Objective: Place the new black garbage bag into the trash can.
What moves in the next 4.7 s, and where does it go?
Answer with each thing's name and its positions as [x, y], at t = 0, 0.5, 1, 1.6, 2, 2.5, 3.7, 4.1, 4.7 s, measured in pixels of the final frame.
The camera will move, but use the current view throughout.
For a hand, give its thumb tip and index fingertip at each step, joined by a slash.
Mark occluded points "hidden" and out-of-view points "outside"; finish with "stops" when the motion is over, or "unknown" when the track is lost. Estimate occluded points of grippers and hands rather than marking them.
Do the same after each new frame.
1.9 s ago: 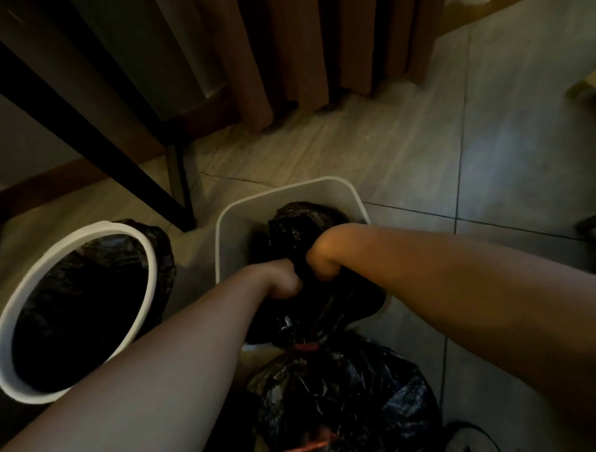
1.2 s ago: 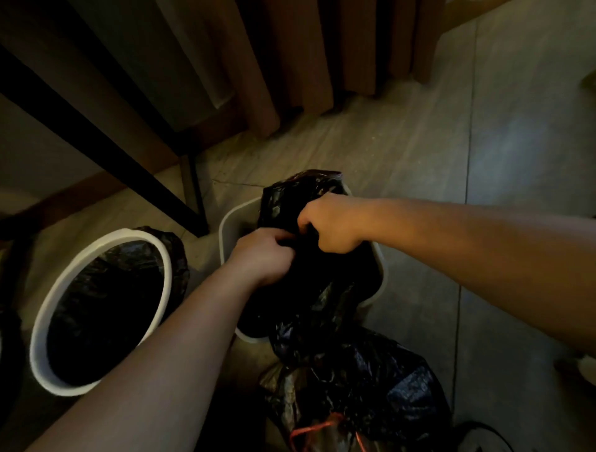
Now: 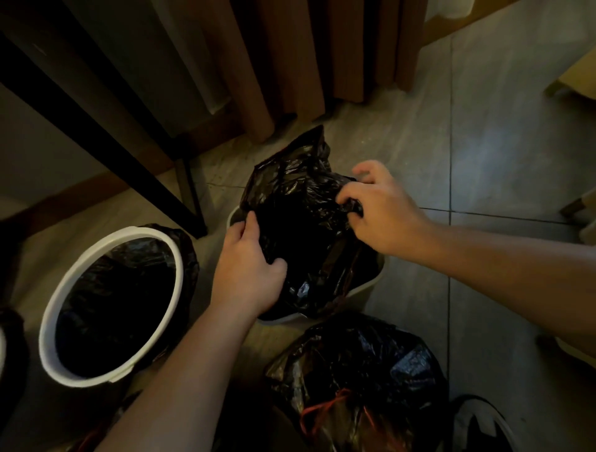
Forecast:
black bin liner: [303, 233] [307, 230] [293, 237] [308, 247] [307, 247] [305, 243] [309, 241] [314, 249] [318, 255]
square grey trash can: [305, 256] [305, 256] [305, 256] [305, 256] [305, 256] [305, 256] [305, 256] [305, 256] [321, 261]
left hand: [278, 255]/[258, 210] [291, 282]/[261, 224] [267, 293]/[218, 253] [266, 333]/[231, 292] [252, 327]/[232, 291] [223, 256]/[231, 249] [229, 229]/[237, 202] [238, 212]/[246, 205] [241, 217]/[248, 209]
right hand: [352, 218]/[342, 202] [362, 235]/[353, 229] [361, 250]/[357, 214] [388, 265]/[379, 250] [393, 259]/[394, 249] [361, 196]/[353, 193] [343, 172]/[339, 171] [338, 176]/[329, 171] [339, 178]/[337, 174]

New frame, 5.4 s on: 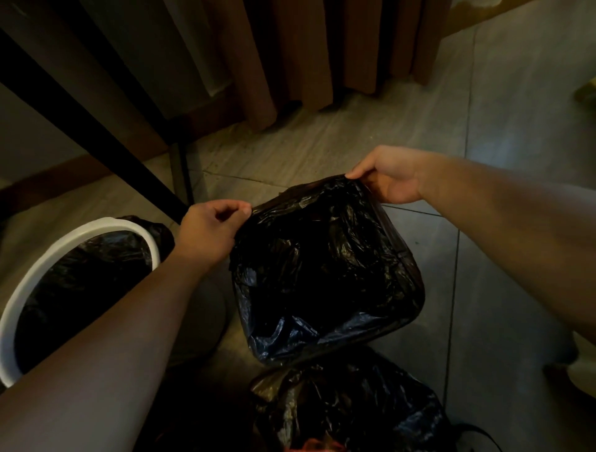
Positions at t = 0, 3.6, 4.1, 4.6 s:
black bin liner: [324, 270] [313, 291] [293, 251] [303, 256]
square grey trash can: [324, 275] [301, 267] stops
left hand: [246, 208]/[251, 207] [283, 373]/[269, 352] [276, 347]/[262, 336] [276, 334]/[256, 307]

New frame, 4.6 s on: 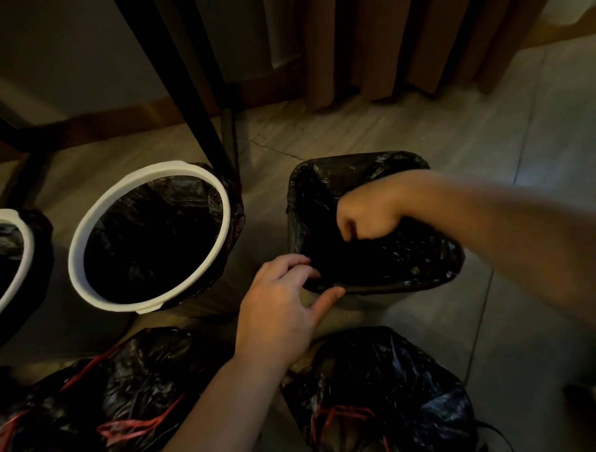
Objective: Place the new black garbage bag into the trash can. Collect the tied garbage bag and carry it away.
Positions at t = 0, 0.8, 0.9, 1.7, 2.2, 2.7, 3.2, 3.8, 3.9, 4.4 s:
black bin liner: [371, 228] [358, 204] [355, 202] stops
square grey trash can: [371, 233] [357, 221] [355, 218] [354, 207] stops
translucent black drawstring garbage bag: [380, 393] [380, 393] [380, 393] [392, 419] [392, 410] [387, 398] [359, 425] outside outside [295, 423]
left hand: [343, 292]/[320, 267] [289, 223]/[301, 241] [288, 220]/[301, 236] [351, 415]/[352, 395] [350, 370]/[343, 379] [355, 407]/[366, 437] [300, 418]/outside outside outside outside
right hand: [361, 220]/[342, 230] [402, 197]/[396, 194] [398, 190]/[394, 192] [446, 185]/[425, 200] [490, 338]/[489, 342] [365, 451]/outside outside outside outside outside/[375, 403]

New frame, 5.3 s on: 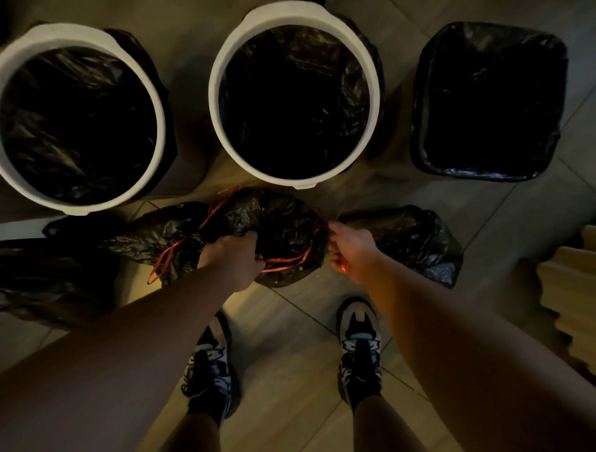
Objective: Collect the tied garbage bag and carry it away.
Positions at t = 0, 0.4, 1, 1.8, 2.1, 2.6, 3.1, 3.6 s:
translucent black drawstring garbage bag: [410, 244] [409, 246] [411, 263] [345, 275] [330, 280] [322, 254] [323, 233] [302, 255]
round black drawstring garbage bag: [277, 233] [276, 237] [274, 244] [256, 249] [257, 246] [243, 240] [257, 244] [236, 247]
small black drawstring garbage bag: [168, 240] [168, 240] [168, 240] [168, 240] [183, 244] [172, 248] [171, 236] [157, 250]
left hand: [264, 256]/[254, 249] [263, 244]/[265, 243] [250, 258]/[266, 229] [239, 295]/[235, 282] [155, 274]/[150, 258] [136, 236]/[139, 253] [167, 276]/[162, 290] [104, 259]/[92, 278]
right hand: [332, 228]/[329, 237] [325, 230]/[324, 230] [383, 260]/[384, 244] [355, 280]/[351, 273] [366, 280]/[367, 264] [268, 247]/[250, 237] [200, 198]/[212, 211] [238, 200]/[238, 216]

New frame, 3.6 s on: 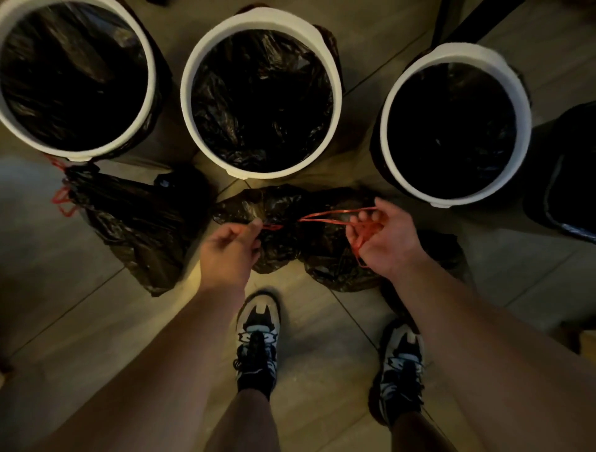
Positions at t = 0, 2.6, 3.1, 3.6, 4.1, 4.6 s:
translucent black drawstring garbage bag: [433, 266] [273, 317] [305, 303] [334, 314] [341, 339] [369, 383]
round black drawstring garbage bag: [340, 242] [272, 223] [289, 229] [308, 230] [309, 242] [344, 261]
small black drawstring garbage bag: [261, 226] [239, 241] [242, 244] [248, 247] [242, 250] [270, 269]
flat black drawstring garbage bag: [140, 224] [162, 221] [166, 222] [147, 224] [120, 237] [117, 256]
bunch of black garbage bags: hidden [256, 257] [271, 255] [290, 260] [290, 274] [314, 295]
left hand: [258, 223]/[253, 237] [31, 198]/[49, 198] [68, 168]/[66, 163] [35, 182]/[28, 192] [11, 223]/[11, 227] outside
right hand: [372, 202]/[376, 216] [293, 241]/[283, 232] [272, 247]/[268, 241] [291, 259]/[284, 255] [311, 279]/[298, 274] [392, 342]/[394, 326]

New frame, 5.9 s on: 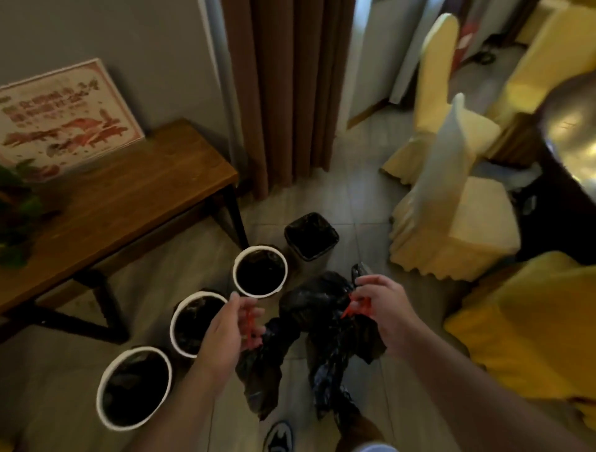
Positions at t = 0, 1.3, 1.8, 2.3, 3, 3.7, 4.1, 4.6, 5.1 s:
flat black drawstring garbage bag: [261, 368] outside outside outside hidden hidden hidden hidden hidden
bunch of black garbage bags: [331, 331] outside outside hidden hidden hidden hidden hidden hidden
left hand: [237, 295]/[261, 307] outside outside outside unknown
right hand: [361, 299]/[359, 290] outside unknown

